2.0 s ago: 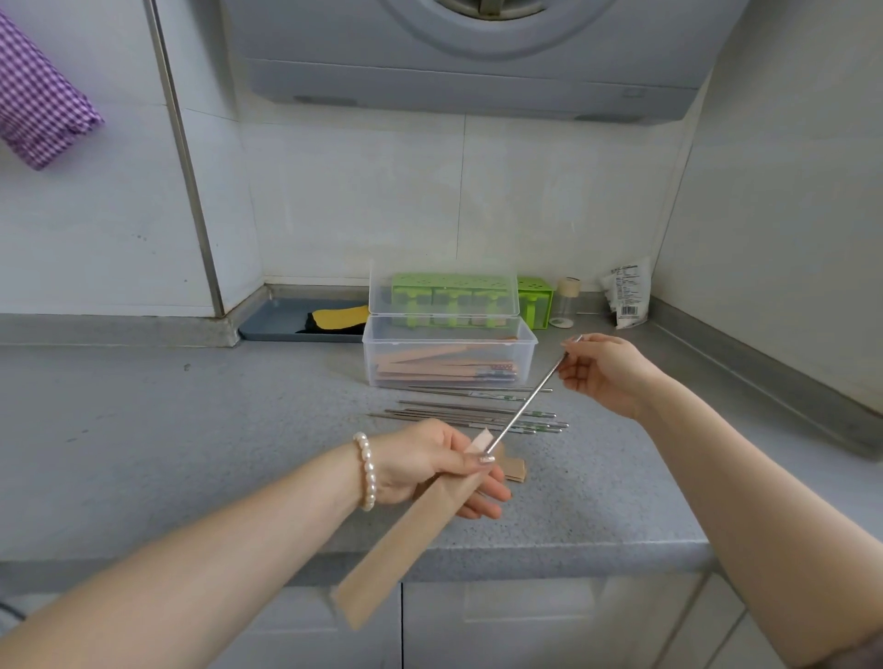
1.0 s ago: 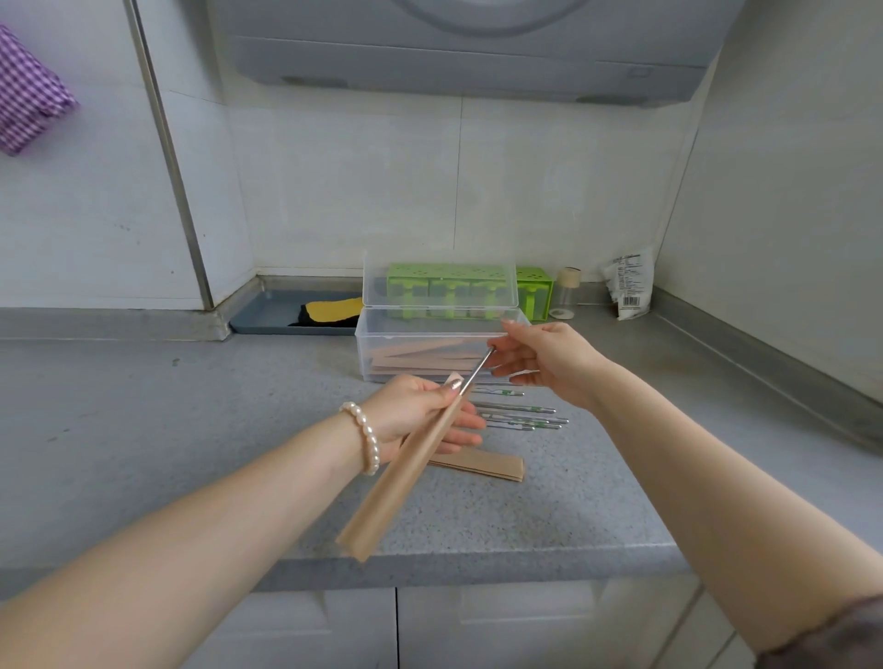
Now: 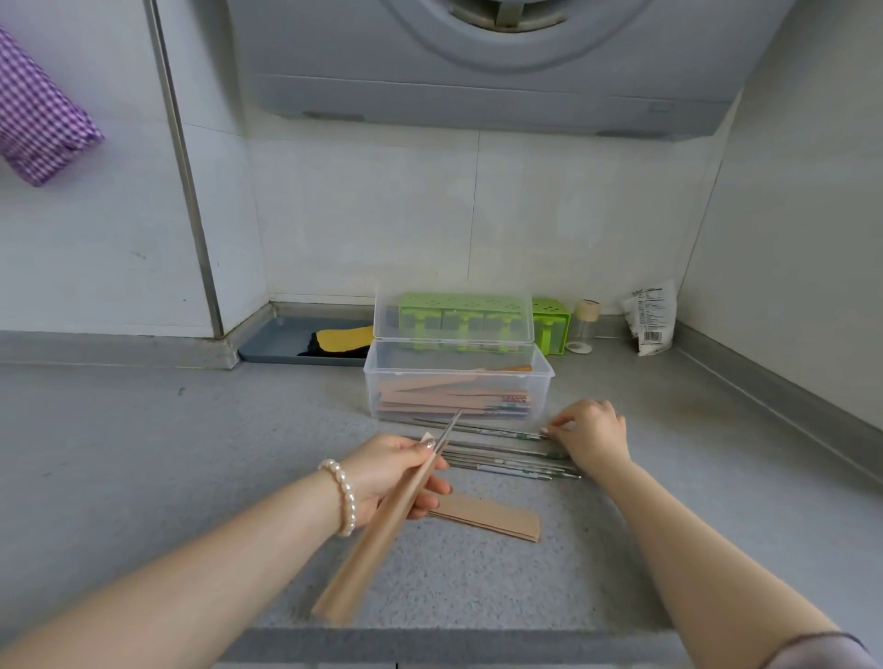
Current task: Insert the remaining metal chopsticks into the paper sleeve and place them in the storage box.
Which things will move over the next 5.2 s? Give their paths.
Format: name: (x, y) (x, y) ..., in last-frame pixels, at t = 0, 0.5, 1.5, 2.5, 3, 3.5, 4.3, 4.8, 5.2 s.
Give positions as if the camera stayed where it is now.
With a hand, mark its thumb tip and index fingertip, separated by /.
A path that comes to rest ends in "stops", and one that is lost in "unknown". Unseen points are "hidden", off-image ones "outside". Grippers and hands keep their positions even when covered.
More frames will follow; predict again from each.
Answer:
brown paper sleeve: (378, 532) (392, 538) (398, 547) (390, 526) (492, 348) (449, 382) hidden hidden hidden
metal chopstick: (411, 486) (426, 487) (446, 493) (432, 484) (524, 345) hidden hidden hidden hidden
metal chopstick: (490, 430) (487, 392) (494, 454) (424, 494) (518, 344) hidden hidden hidden hidden
brown paper sleeve: (470, 510) (470, 510) (470, 510) (470, 510) (470, 510) (470, 510) (462, 500) (449, 459) (439, 506)
left hand: (433, 446)/(442, 471) (444, 472)/(457, 479) (470, 493)/(486, 499) (467, 470)/(482, 478) (428, 468)/(429, 474) (424, 492)/(422, 467) (438, 462)/(423, 458) (436, 410)/(461, 409) (452, 435)/(469, 415)
right hand: (545, 424)/(550, 427) (576, 387)/(579, 391) (544, 380)/(534, 386) (495, 411)/(503, 417) (595, 305)/(593, 311) (513, 344)/(512, 368) (472, 499)/(483, 498) (449, 475)/(463, 490) (473, 409)/(473, 424)

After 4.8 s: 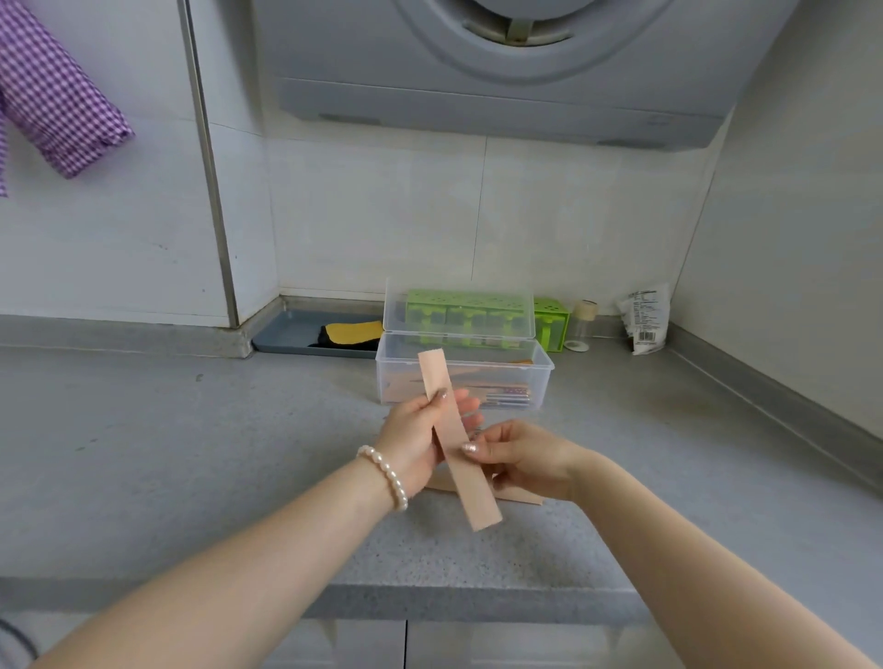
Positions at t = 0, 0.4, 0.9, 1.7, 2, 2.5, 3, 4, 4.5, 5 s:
brown paper sleeve: (458, 440) (448, 483) (445, 483) (416, 512) (414, 514) (411, 514) (410, 513) (405, 513) (336, 634) hidden
metal chopstick: hidden hidden hidden (468, 449) (494, 388) (548, 401) (537, 394) (460, 450) hidden hidden
left hand: (448, 394)/(470, 393) (461, 417)/(477, 400) (485, 416)/(477, 427) (446, 445)/(462, 462) (461, 464)/(466, 461) (459, 465)/(464, 463) (459, 466)/(467, 468) (451, 450)/(465, 475) (446, 451)/(461, 470) (445, 431)/(454, 461)
right hand: (459, 452)/(471, 466) (483, 391)/(482, 407) (487, 409)/(492, 424) (515, 453)/(521, 452) (547, 408)/(544, 412) (609, 353)/(594, 373) (595, 339)/(581, 362) (519, 367)/(501, 393) (453, 414)/(456, 466) (504, 399)/(492, 425)

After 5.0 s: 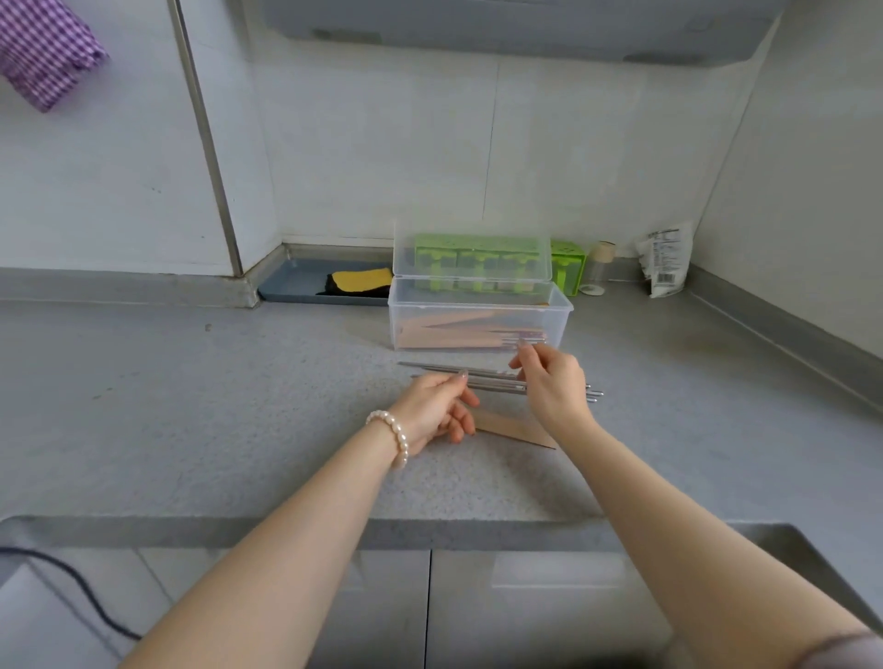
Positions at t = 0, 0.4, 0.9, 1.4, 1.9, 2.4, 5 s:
left hand: (464, 373)/(474, 402) (474, 374)/(481, 405) (470, 376)/(476, 400) (484, 382)/(487, 380) (502, 364)/(509, 355) (496, 402)/(493, 400) outside
right hand: (524, 340)/(511, 366) (533, 341)/(525, 365) (533, 355)/(528, 374) (519, 388)/(522, 390) (505, 355)/(501, 349) (507, 398)/(498, 400) outside

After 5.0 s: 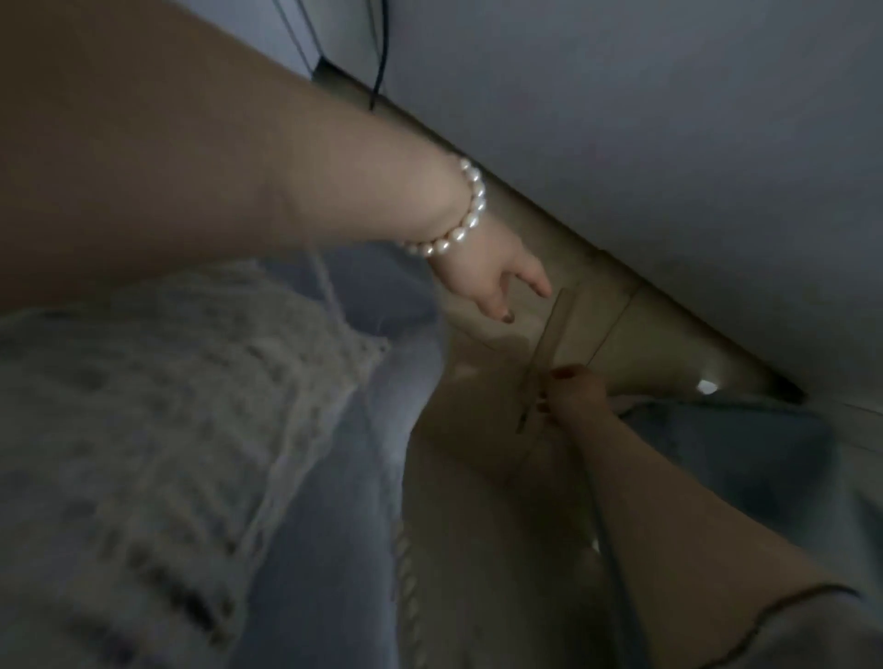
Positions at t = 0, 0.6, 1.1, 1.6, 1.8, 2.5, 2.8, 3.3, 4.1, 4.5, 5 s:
brown paper sleeve: (549, 345) (555, 347) (542, 355) (518, 354) (571, 414) hidden hidden hidden hidden hidden hidden
metal chopstick: (539, 375) (545, 376) (536, 384) (530, 391) (623, 471) hidden hidden hidden hidden hidden hidden
left hand: (519, 300)/(555, 267) (498, 302)/(532, 271) (496, 293)/(527, 261) (519, 285)/(573, 229) (646, 388)/(691, 275) unknown
right hand: (534, 374)/(545, 377) (543, 369)/(558, 370) (536, 372)/(536, 373) (515, 365)/(522, 350) (592, 448)/(584, 404) unknown

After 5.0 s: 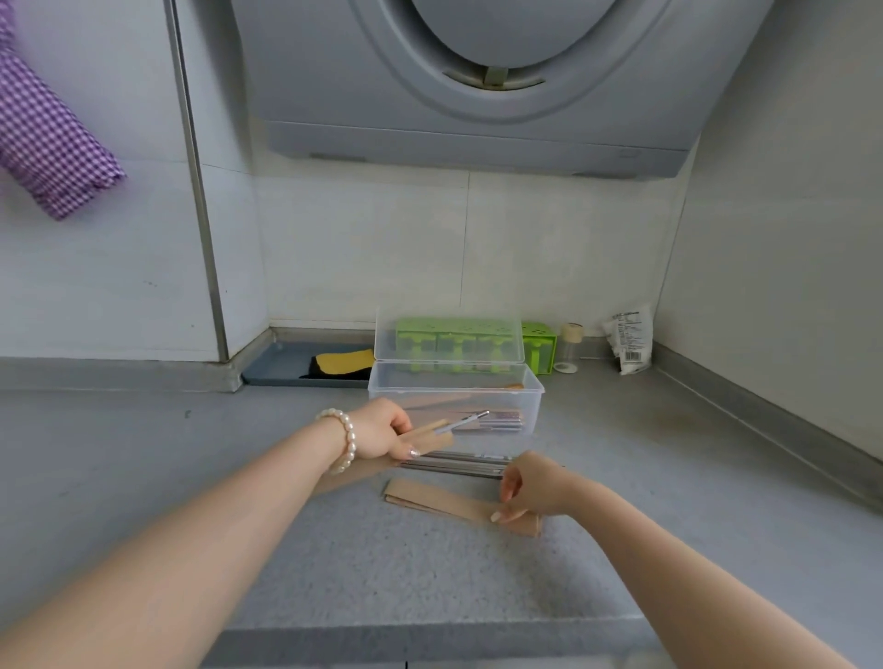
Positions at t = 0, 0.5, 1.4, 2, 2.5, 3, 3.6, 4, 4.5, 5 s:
metal chopstick: (417, 437) (412, 433) (416, 436) (409, 426) (414, 433) (442, 440) (432, 446) (432, 449) (434, 453) (422, 451)
metal chopstick: hidden hidden (485, 468) (520, 411) (511, 412) (479, 433) (435, 450) (435, 453) (438, 456) (428, 455)
brown paper sleeve: (461, 506) (480, 494) (477, 501) stops
brown paper sleeve: (461, 512) (483, 495) (482, 503) stops
left hand: (419, 453)/(415, 448) (418, 449)/(415, 442) (427, 448)/(423, 445) (417, 440)/(415, 440) (424, 444)/(420, 441) (445, 459)/(445, 450) (442, 460)/(443, 450) (440, 465)/(441, 451) (442, 466)/(443, 452) (429, 466)/(429, 451)
right hand: (489, 521)/(504, 503) (505, 492)/(513, 487) (531, 462)/(529, 462) (580, 411)/(576, 402) (575, 408)/(568, 399) (512, 377)/(503, 373) (488, 358)/(456, 378) (499, 360)/(461, 379) (509, 373)/(488, 383) (499, 449)/(500, 450)

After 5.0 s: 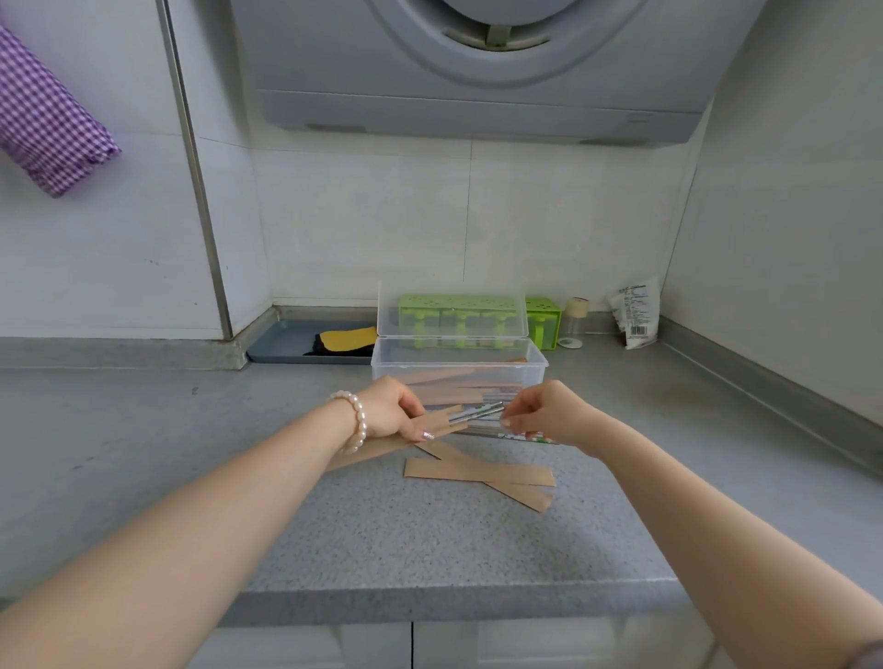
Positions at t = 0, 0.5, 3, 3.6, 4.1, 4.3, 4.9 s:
brown paper sleeve: (390, 440) (389, 448) (450, 368) hidden hidden hidden hidden
brown paper sleeve: (479, 472) (479, 472) (479, 472) (481, 471) (469, 464) (479, 430) (426, 414)
metal chopstick: hidden hidden (494, 435) (482, 434) (477, 414) (467, 375) (501, 342)
left hand: (431, 438)/(431, 423) (436, 440)/(437, 427) (431, 420)/(438, 420) (466, 469)/(455, 449) (462, 470)/(456, 463) (439, 414)/(431, 410) (435, 368)/(444, 359)
right hand: (501, 422)/(502, 423) (493, 400)/(492, 402) (505, 344)/(510, 352) (511, 435)/(511, 433) (489, 458)/(502, 452) (486, 428)/(508, 428) (492, 355)/(483, 380)

